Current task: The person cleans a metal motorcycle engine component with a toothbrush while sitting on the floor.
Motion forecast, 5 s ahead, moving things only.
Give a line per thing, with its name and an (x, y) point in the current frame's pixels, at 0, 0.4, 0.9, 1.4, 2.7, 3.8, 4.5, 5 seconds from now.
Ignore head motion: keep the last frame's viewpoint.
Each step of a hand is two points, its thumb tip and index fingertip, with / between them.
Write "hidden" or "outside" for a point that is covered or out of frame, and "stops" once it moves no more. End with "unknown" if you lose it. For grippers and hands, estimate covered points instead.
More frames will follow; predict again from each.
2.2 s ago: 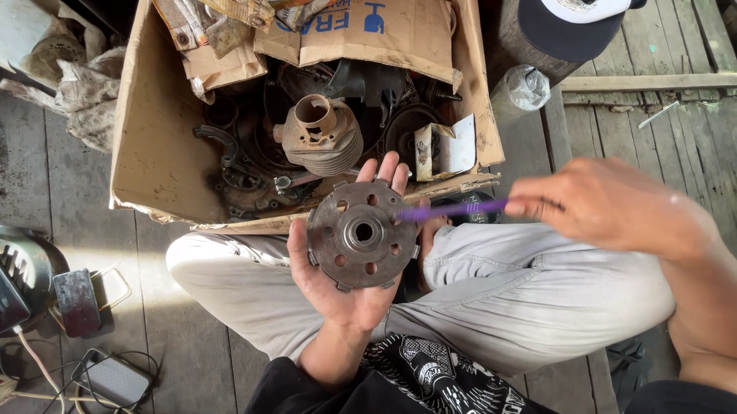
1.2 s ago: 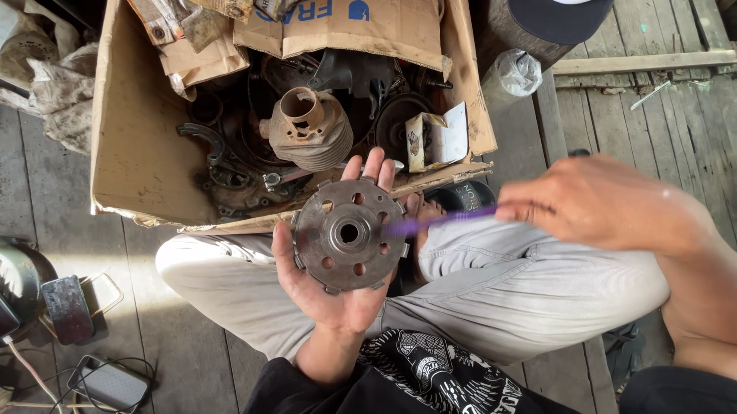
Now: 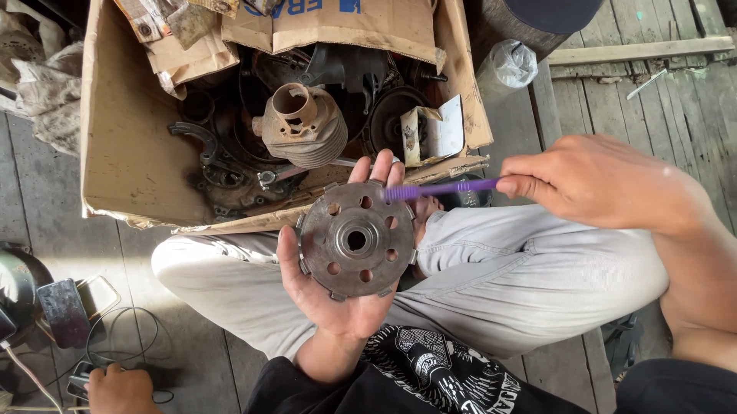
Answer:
purple toothbrush: (455, 187) (452, 240) (453, 207) (454, 200) (454, 237) (455, 200) (456, 201) (452, 218)
right hand: (504, 195)/(528, 211) (507, 214)/(514, 227) (504, 208)/(518, 218) (507, 199)/(518, 213) (508, 213)/(507, 224) (508, 193)/(522, 208) (504, 200)/(515, 216) (501, 208)/(509, 215)

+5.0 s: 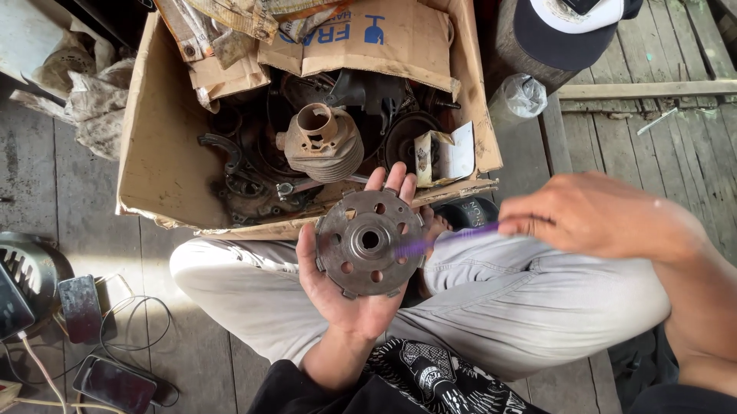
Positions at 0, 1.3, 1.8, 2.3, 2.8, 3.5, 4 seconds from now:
purple toothbrush: (463, 235) (459, 236) (463, 206) (460, 242) (456, 248) (461, 215) (454, 248)
right hand: (512, 227)/(519, 234) (510, 222)/(514, 236) (514, 208)/(519, 225) (508, 229)/(516, 242) (507, 223)/(509, 239) (512, 214)/(513, 226) (505, 230)/(509, 239)

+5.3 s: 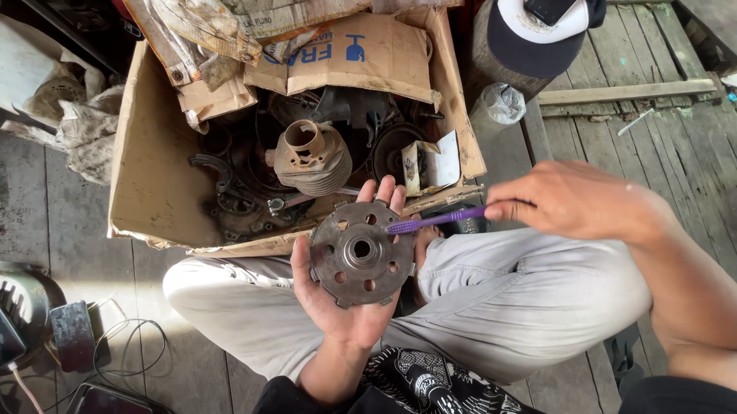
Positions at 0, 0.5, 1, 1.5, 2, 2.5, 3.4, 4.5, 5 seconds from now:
purple toothbrush: (453, 217) (448, 255) (449, 244) (452, 243) (454, 232) (454, 216) (452, 232) (454, 225) (452, 232)
right hand: (501, 215)/(499, 227) (491, 241)/(499, 251) (494, 235)/(509, 245) (500, 225)/(505, 238) (501, 223)/(508, 236) (501, 214)/(506, 226) (499, 224)/(511, 235) (500, 220)/(509, 230) (498, 224)/(505, 233)

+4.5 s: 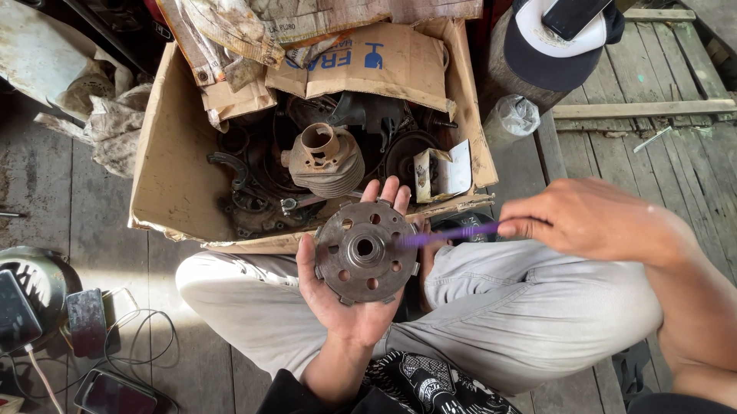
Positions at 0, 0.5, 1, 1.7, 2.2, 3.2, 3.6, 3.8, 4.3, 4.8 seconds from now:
purple toothbrush: (463, 232) (461, 240) (460, 245) (463, 228) (464, 220) (453, 251) (456, 218) (456, 232) (456, 259) (457, 245)
right hand: (510, 229)/(518, 240) (507, 233)/(514, 243) (509, 236)/(514, 246) (511, 228)/(520, 236) (513, 221)/(516, 228) (503, 240)/(511, 250) (505, 219)/(516, 235) (505, 228)/(508, 235) (503, 243)/(514, 256) (508, 231)/(513, 244)

